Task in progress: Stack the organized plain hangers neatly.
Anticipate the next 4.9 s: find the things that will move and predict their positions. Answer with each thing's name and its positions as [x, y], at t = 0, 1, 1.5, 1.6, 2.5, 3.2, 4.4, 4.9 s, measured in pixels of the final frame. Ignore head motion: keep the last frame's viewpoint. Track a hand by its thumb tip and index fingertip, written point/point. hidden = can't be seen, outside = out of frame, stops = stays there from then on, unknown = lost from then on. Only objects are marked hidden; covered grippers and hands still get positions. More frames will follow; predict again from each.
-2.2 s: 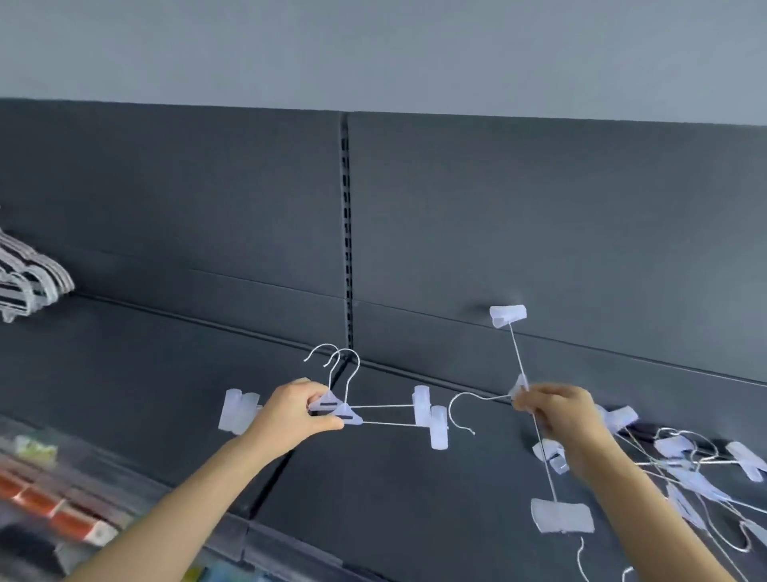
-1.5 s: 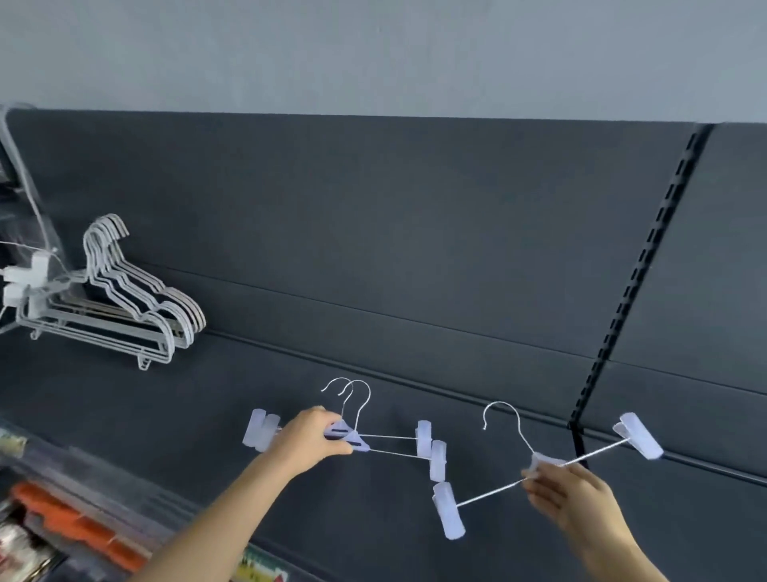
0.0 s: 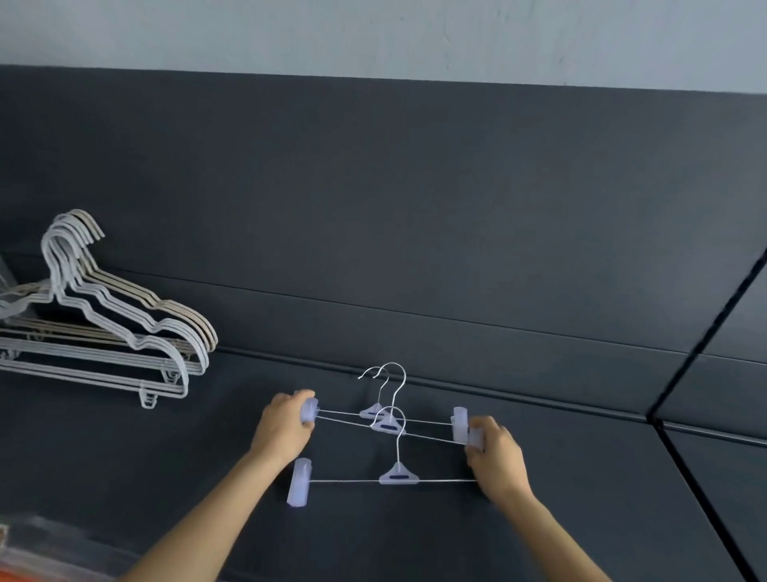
white clip hanger: [388, 425] [391, 433] [365, 442] [358, 438] [361, 430] [376, 449] [369, 433] [369, 433]
white clip hanger: [399, 476] [399, 476] [399, 476] [399, 476] [353, 496] [357, 491] [359, 478] [349, 467]
left hand: [308, 418]/[312, 389] [309, 436]/[295, 412] [282, 438]/[284, 420] [278, 433]/[278, 418] [295, 498]/[291, 483] [290, 437]/[288, 435] [263, 476]/[255, 467] [276, 465]/[257, 448]
right hand: [479, 448]/[467, 432] [479, 444]/[484, 449] [472, 455]/[468, 436] [469, 452]/[462, 418] [449, 490]/[444, 488] [452, 443]/[458, 443] [449, 496]/[454, 485] [438, 480]/[454, 463]

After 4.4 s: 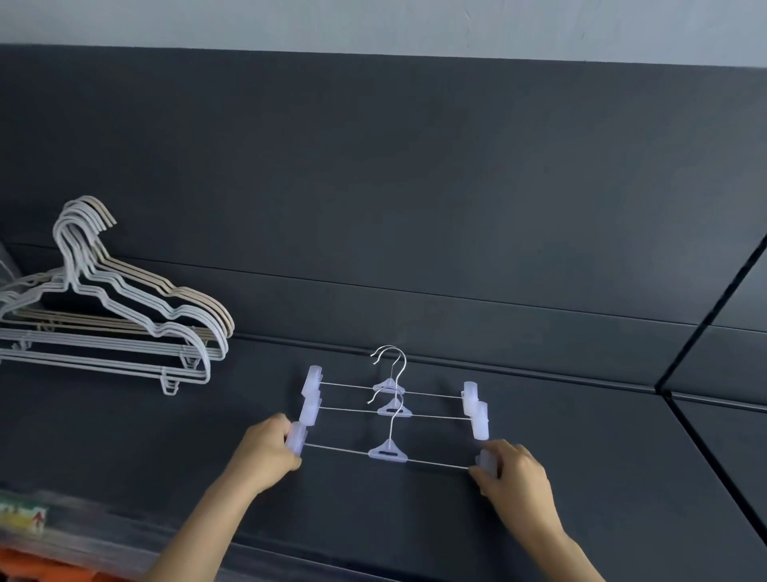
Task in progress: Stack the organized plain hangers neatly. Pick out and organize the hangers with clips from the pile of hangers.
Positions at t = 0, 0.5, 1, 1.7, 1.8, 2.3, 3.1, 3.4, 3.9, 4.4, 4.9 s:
left hand: [293, 455]/[284, 446] [305, 444]/[284, 429] [480, 437]/[466, 406] outside outside outside outside outside outside outside outside
right hand: [476, 466]/[479, 456] [464, 451]/[478, 436] [613, 489]/[618, 464] outside outside outside outside outside outside outside outside

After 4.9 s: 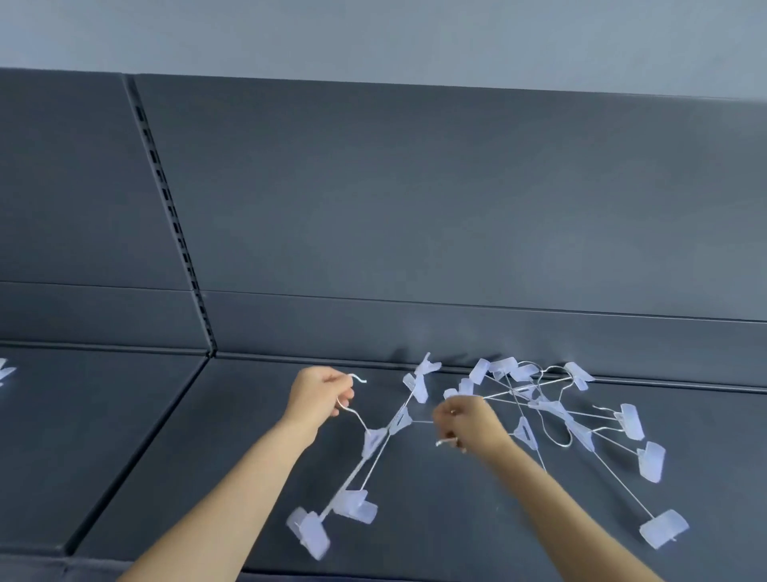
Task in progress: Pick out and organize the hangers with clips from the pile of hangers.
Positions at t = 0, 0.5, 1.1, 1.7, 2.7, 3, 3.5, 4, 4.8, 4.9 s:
white clip hanger: [374, 440] [384, 428] [371, 421] [350, 456] [356, 449] [370, 436] [367, 441] [365, 419] stops
white clip hanger: [400, 420] [437, 424] [386, 411] [368, 438] [375, 434] [377, 432] [363, 430] [359, 411] stops
white clip hanger: [550, 407] [550, 407] [550, 407] [550, 407] [561, 404] [570, 381] [568, 383] [577, 390] [557, 398] [564, 384]
white clip hanger: [524, 433] [524, 433] [517, 430] [523, 461] [508, 440] [508, 440] [508, 440] [508, 440] [511, 434] [505, 437]
left hand: [347, 382]/[354, 388] [414, 394]/[420, 402] [366, 376]/[371, 365] [309, 421]/[313, 413] [426, 415]/[420, 428] [373, 437]/[340, 449] [350, 457]/[336, 459] [357, 421]/[348, 428] [509, 430]/[495, 445] [498, 430]/[488, 438]
right hand: [443, 424]/[435, 426] [425, 395]/[407, 394] [511, 434]/[513, 439] [512, 464]/[511, 466] [553, 403]/[540, 411] [567, 381]/[555, 383] [564, 384]/[554, 374] [570, 395]/[558, 396] [533, 396]/[526, 396] [539, 381]/[533, 380]

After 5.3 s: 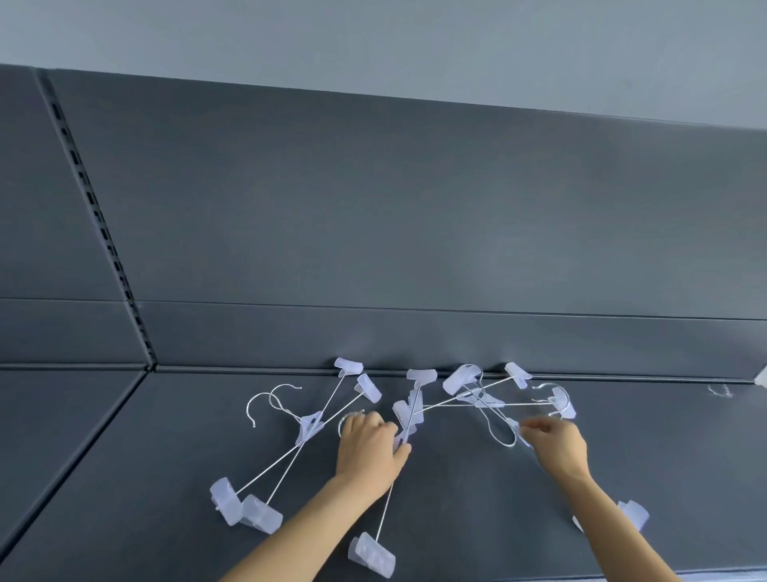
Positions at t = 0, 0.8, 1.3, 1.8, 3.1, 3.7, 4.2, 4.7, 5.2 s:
white clip hanger: [309, 433] [287, 427] [222, 449] [39, 493] outside outside outside outside outside
white clip hanger: [309, 422] [278, 414] [211, 430] [30, 464] outside outside outside outside outside
white clip hanger: [545, 432] [500, 435] [414, 468] [365, 440] outside outside outside stops
white clip hanger: [399, 442] [406, 456] [406, 456] [406, 456] hidden hidden hidden hidden hidden
left hand: [406, 434]/[390, 436] [262, 446]/[262, 461] [190, 474]/[191, 496] outside outside outside outside outside outside
right hand: [523, 428]/[517, 427] [484, 434]/[479, 431] [412, 464]/[411, 437] [382, 464]/[367, 444] outside outside outside outside outside

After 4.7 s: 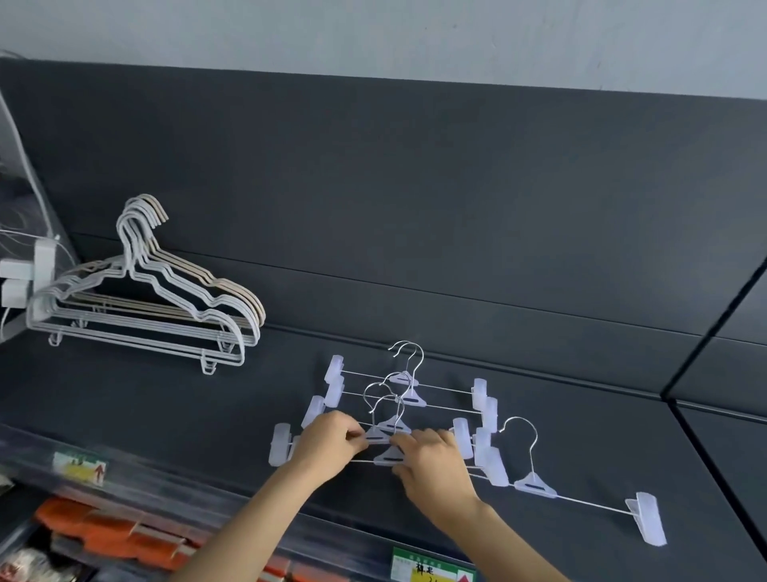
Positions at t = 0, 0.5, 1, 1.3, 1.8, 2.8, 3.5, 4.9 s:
white clip hanger: [391, 457] [409, 428] [383, 426] [408, 425] [391, 449] stops
white clip hanger: [375, 436] [316, 370] [303, 401] [249, 361] [302, 387] [442, 381] [366, 342] [388, 487]
white clip hanger: [535, 486] [535, 486] [535, 486] [535, 486] [535, 486] [535, 486] [535, 486] [524, 507]
left hand: [368, 436]/[366, 444] [300, 377]/[308, 383] [289, 403]/[296, 402] [242, 371]/[247, 375] [290, 397]/[297, 407] [388, 378]/[398, 393] [347, 297]/[367, 323] [300, 468]/[304, 468]
right hand: [391, 492]/[389, 454] [420, 422]/[397, 410] [396, 421]/[370, 419] [420, 425]/[397, 410] [405, 444]/[381, 434] [454, 370]/[454, 379] [418, 371]/[416, 371] [520, 515]/[519, 483]

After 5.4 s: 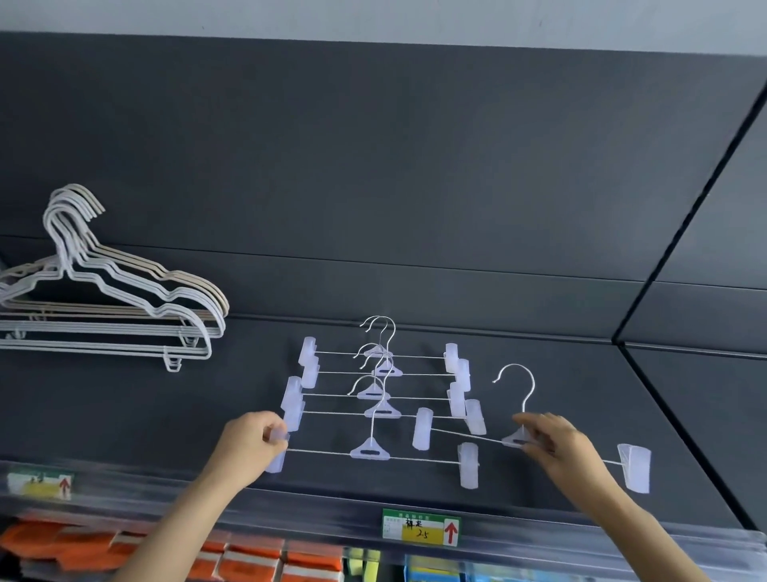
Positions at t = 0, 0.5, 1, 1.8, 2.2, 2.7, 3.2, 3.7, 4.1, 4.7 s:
white clip hanger: [524, 439] [510, 428] [545, 434] [542, 436] [598, 401] [586, 373] [575, 372] stops
left hand: [278, 442]/[283, 443] [289, 421]/[287, 412] [289, 447]/[301, 441] [297, 435]/[307, 435] [371, 406]/[379, 390] [539, 396]/[545, 393] [676, 393]/[674, 385] outside outside outside
right hand: [523, 443]/[510, 418] [510, 438]/[498, 414] [541, 441]/[536, 420] [542, 445]/[535, 432] [598, 407]/[593, 394] [596, 377]/[580, 353] outside outside outside outside

